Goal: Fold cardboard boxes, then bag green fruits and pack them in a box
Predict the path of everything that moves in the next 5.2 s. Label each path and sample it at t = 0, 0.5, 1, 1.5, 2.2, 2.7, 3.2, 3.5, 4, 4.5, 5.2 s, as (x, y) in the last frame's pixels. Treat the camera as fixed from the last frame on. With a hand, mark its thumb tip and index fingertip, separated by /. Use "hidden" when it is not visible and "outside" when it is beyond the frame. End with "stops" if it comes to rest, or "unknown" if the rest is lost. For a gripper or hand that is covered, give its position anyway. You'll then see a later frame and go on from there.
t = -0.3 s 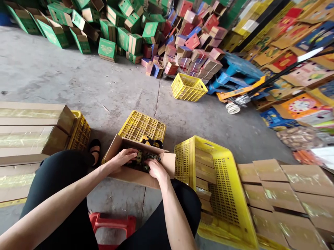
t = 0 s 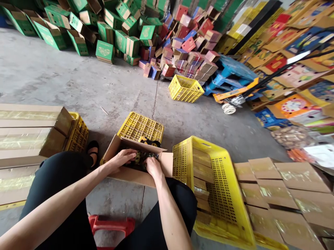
green fruit in black-spotted clear bag: hidden (141, 164) (144, 162) (142, 156) (145, 151) (147, 152) (144, 152) (143, 151) (145, 150) (147, 154) (147, 155)
left hand: (139, 154)/(138, 152) (135, 146)/(134, 146) (142, 159)/(146, 151) (140, 149)/(140, 148) (136, 143)/(136, 145) (139, 146)/(142, 144) (138, 144)/(140, 148) (138, 145)/(139, 141) (141, 154)/(143, 145) (142, 150)/(142, 148) (143, 152)/(145, 144)
right hand: (148, 165)/(143, 164) (148, 169)/(142, 164) (145, 157)/(143, 155) (151, 155)/(151, 156) (156, 152)/(156, 154) (158, 151)/(158, 153) (154, 153)/(155, 146) (150, 157)/(150, 148) (154, 154)/(153, 148) (156, 153)/(154, 150) (156, 152)/(155, 149)

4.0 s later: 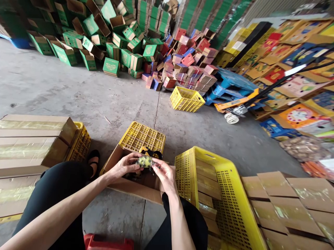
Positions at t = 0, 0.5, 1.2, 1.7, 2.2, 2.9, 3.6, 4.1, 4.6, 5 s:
green fruit in black-spotted clear bag: (145, 162) (146, 165) (146, 167) (144, 167) (145, 166) (141, 168) (143, 167) stops
left hand: (140, 166)/(143, 156) (141, 161)/(142, 159) (142, 164)/(145, 155) (141, 161)/(144, 160) (141, 161)/(144, 158) (140, 159)/(141, 160) (141, 161)/(144, 159) (141, 160)/(145, 158) (141, 161)/(143, 161) (141, 159)/(142, 164)
right hand: (154, 166)/(153, 159) (155, 164)/(154, 161) (156, 164)/(155, 161) (154, 164)/(154, 160) (153, 164)/(153, 168) (145, 175)/(145, 161) (150, 166)/(147, 161) (152, 165)/(149, 160) (152, 165)/(150, 161) (153, 166)/(153, 165)

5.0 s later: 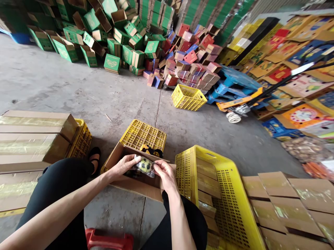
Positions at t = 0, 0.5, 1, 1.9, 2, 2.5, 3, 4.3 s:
left hand: (142, 157)/(143, 162) (140, 157)/(141, 155) (142, 164)/(144, 159) (141, 159)/(142, 159) (140, 158)/(141, 159) (140, 156)/(139, 161) (143, 170)/(147, 150) (143, 167)/(144, 155)
right hand: (154, 164)/(154, 163) (154, 165)/(153, 157) (154, 164)/(153, 158) (155, 161)/(150, 160) (155, 161)/(150, 160) (150, 166)/(150, 156) (156, 160)/(153, 159) (159, 161)/(157, 152)

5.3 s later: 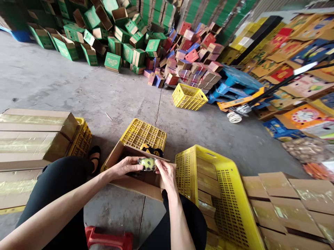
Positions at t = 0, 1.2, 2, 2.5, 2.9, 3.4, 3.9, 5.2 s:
green fruit in black-spotted clear bag: (148, 164) (145, 163) (148, 173) hidden hidden hidden hidden hidden
green fruit in black-spotted clear bag: hidden hidden hidden hidden (136, 170) (136, 169) (136, 168) (141, 159)
left hand: (143, 167)/(149, 161) (143, 165)/(142, 159) (137, 161)/(139, 156) (134, 160)/(138, 154) (132, 164)/(137, 158) (132, 165)/(137, 160) (132, 166)/(138, 160) (136, 150)/(134, 153)
right hand: (156, 160)/(153, 162) (154, 163)/(154, 162) (151, 178)/(146, 175) (141, 171)/(140, 159) (141, 172)/(138, 166) (143, 172)/(138, 162) (140, 168)/(138, 167) (145, 166)/(146, 154)

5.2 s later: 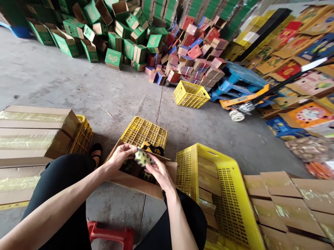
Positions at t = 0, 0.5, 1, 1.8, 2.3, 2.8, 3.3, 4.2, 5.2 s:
left hand: (138, 148)/(135, 151) (138, 149)/(140, 153) (139, 149)/(141, 153) (140, 152)/(142, 153) (140, 151)/(143, 153) (139, 151)/(142, 152) (139, 150)/(144, 150) (144, 159)/(146, 152) (143, 160)/(148, 154)
right hand: (147, 165)/(147, 153) (153, 157)/(148, 154) (155, 158)/(151, 158) (155, 163)/(154, 150) (154, 163)/(153, 154) (156, 162)/(154, 156) (159, 159)/(160, 158) (158, 159)/(157, 157) (160, 157)/(160, 157)

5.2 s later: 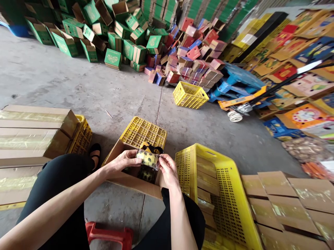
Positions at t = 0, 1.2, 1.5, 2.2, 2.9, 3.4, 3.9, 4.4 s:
left hand: (142, 159)/(147, 154) (143, 158)/(144, 151) (141, 153)/(144, 152) (142, 164)/(146, 159) (141, 156)/(145, 157) (140, 153)/(143, 156) (142, 159)/(145, 152) (142, 159)/(143, 155)
right hand: (160, 157)/(160, 157) (156, 157)/(154, 153) (156, 158)/(153, 155) (159, 156)/(155, 161) (156, 158)/(153, 157) (149, 165)/(150, 154) (151, 159)/(149, 155) (149, 163)/(148, 156)

